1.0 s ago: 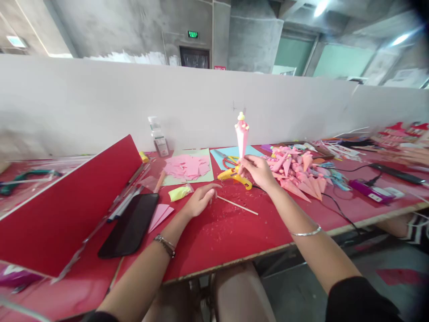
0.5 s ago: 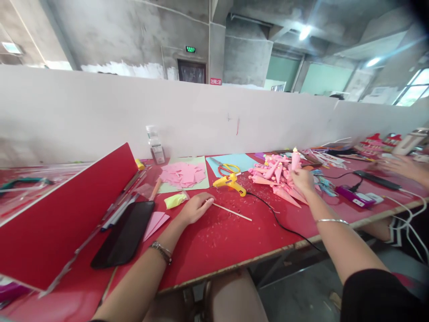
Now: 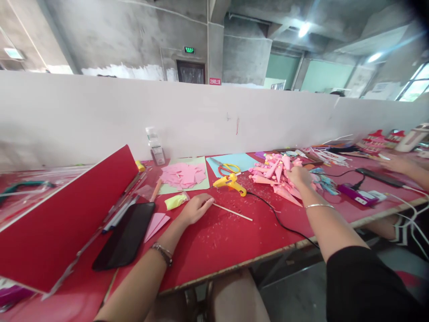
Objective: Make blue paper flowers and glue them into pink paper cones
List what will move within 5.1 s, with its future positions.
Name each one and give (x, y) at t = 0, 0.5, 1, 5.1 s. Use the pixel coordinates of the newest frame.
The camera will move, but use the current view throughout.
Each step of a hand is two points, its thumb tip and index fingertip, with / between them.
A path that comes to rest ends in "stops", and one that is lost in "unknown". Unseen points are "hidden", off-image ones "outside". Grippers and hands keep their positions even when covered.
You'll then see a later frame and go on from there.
left hand: (213, 199)/(214, 205) (213, 202)/(214, 206) (213, 206)/(213, 209) (221, 162)/(225, 163)

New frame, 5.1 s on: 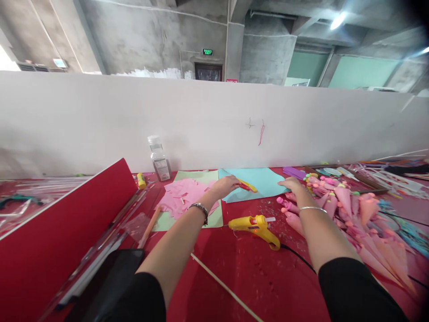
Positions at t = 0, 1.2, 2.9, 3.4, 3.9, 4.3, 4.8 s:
light blue paper sheet: (255, 182) (253, 183) hidden (396, 225) outside outside outside
scissors with yellow and red handles: (241, 183) (240, 186) (258, 236) stops
left hand: (241, 185)/(246, 187) (237, 193)/(240, 194) (234, 223)/(230, 198) unknown

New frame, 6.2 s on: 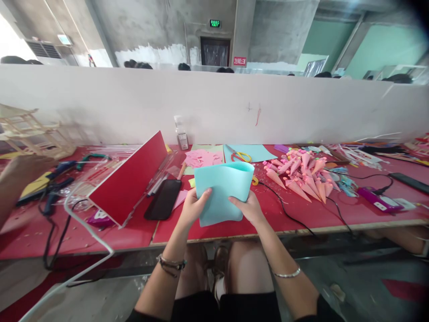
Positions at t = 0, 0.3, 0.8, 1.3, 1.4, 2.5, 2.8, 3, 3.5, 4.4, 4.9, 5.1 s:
light blue paper sheet: (223, 192) (222, 194) (222, 193) (222, 191) (221, 192) (228, 187) (227, 186) (229, 186) (228, 186) (221, 193) (217, 195) (215, 195)
left hand: (211, 190)/(211, 194) (211, 190)/(212, 192) (213, 187)/(213, 188) (212, 183)/(214, 187) (212, 182)/(214, 188) (218, 213)/(223, 218) (215, 215)/(219, 215) (215, 213)/(217, 217) (218, 210)/(218, 216) (215, 220)/(216, 212) (208, 197)/(206, 186) (209, 192)/(207, 188)
right hand: (229, 199)/(231, 191) (229, 198)/(231, 191) (231, 198)/(232, 188) (230, 196)/(233, 186) (230, 196)/(233, 186) (235, 195)/(239, 186) (234, 198)/(241, 180) (234, 198)/(242, 181) (234, 198)/(240, 182) (236, 199)/(234, 193) (231, 204)/(230, 201) (236, 192)/(240, 175)

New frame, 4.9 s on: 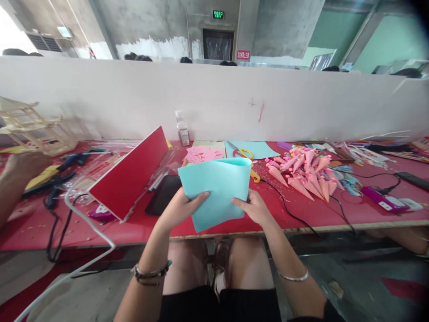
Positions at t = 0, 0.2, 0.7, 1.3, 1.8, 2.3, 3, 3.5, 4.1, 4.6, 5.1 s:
light blue paper sheet: (217, 191) (215, 191) (204, 186) (215, 188) (225, 187) (220, 211) (193, 193) (207, 212) (207, 209) (213, 211) (214, 209)
thin wooden stick: hidden hidden (239, 199) (239, 199) (239, 199) (239, 199) (239, 199) (248, 199) (274, 203) (277, 203) (269, 196)
left hand: (208, 194)/(206, 183) (209, 188)/(208, 184) (202, 181)/(190, 184) (217, 183)/(204, 184) (217, 182)/(219, 164) (198, 239)/(206, 222) (176, 216)/(179, 213) (174, 232)/(184, 224) (176, 230)/(185, 223) (186, 232)/(193, 225) (188, 232)/(196, 227)
right hand: (232, 201)/(231, 198) (237, 189)/(241, 172) (230, 172)/(230, 165) (245, 187)/(257, 168) (247, 197)/(243, 191) (253, 217)/(248, 219) (239, 205)/(241, 199) (260, 204)/(259, 207) (299, 222)/(299, 224) (289, 224)/(285, 226) (274, 208)/(268, 200)

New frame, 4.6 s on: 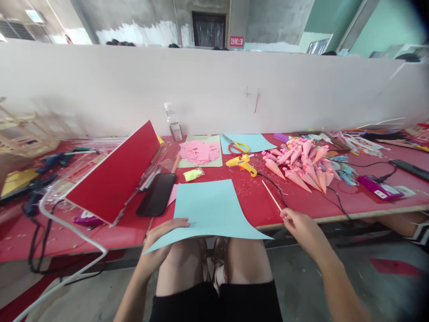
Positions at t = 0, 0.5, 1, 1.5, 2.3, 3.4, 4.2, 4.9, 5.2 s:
light blue paper sheet: (207, 210) (208, 208) (215, 203) stops
thin wooden stick: (273, 199) (266, 191) stops
left hand: (179, 235)/(187, 226) (181, 235)/(190, 228) (188, 228)/(194, 224) (193, 215)/(190, 222) (191, 207)/(191, 204) (217, 214)/(214, 199) (217, 215)/(215, 196) (216, 216)/(213, 197) (201, 218)/(199, 200)
right hand: (286, 219)/(282, 221) (271, 203)/(265, 195) (254, 209)/(252, 199) (242, 201)/(249, 212) (240, 197)/(244, 199) (241, 196)/(245, 198) (242, 195)/(246, 193) stops

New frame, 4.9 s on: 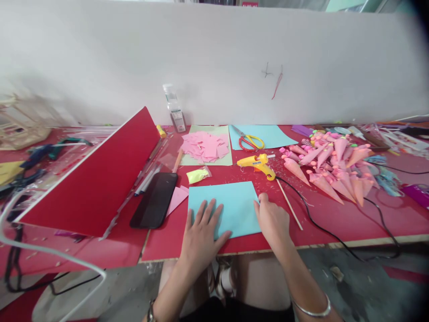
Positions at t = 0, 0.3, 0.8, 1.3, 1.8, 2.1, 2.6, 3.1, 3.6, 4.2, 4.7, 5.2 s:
light blue paper sheet: (223, 211) (224, 211) (224, 211) (223, 211) (223, 211) (223, 211) (224, 212) (219, 214) (236, 225) (236, 225) (237, 228) (237, 229)
left hand: (227, 231)/(224, 206) (209, 232)/(205, 208) (199, 235)/(199, 215) (230, 234)/(230, 216) (230, 233)/(233, 213) (229, 231)/(233, 213) (232, 238)/(228, 215) (216, 242)/(221, 225) (225, 214)/(209, 187) (227, 216)/(226, 211) stops
right hand: (257, 203)/(263, 203) (257, 203)/(262, 202) (258, 203)/(262, 201) (259, 203)/(262, 201) (259, 203)/(262, 201) (258, 202)/(262, 200) (256, 207)/(260, 204) (267, 220)/(267, 210) (252, 215)/(247, 204) (253, 219)/(248, 203) (262, 206)/(253, 201) (261, 206)/(254, 205)

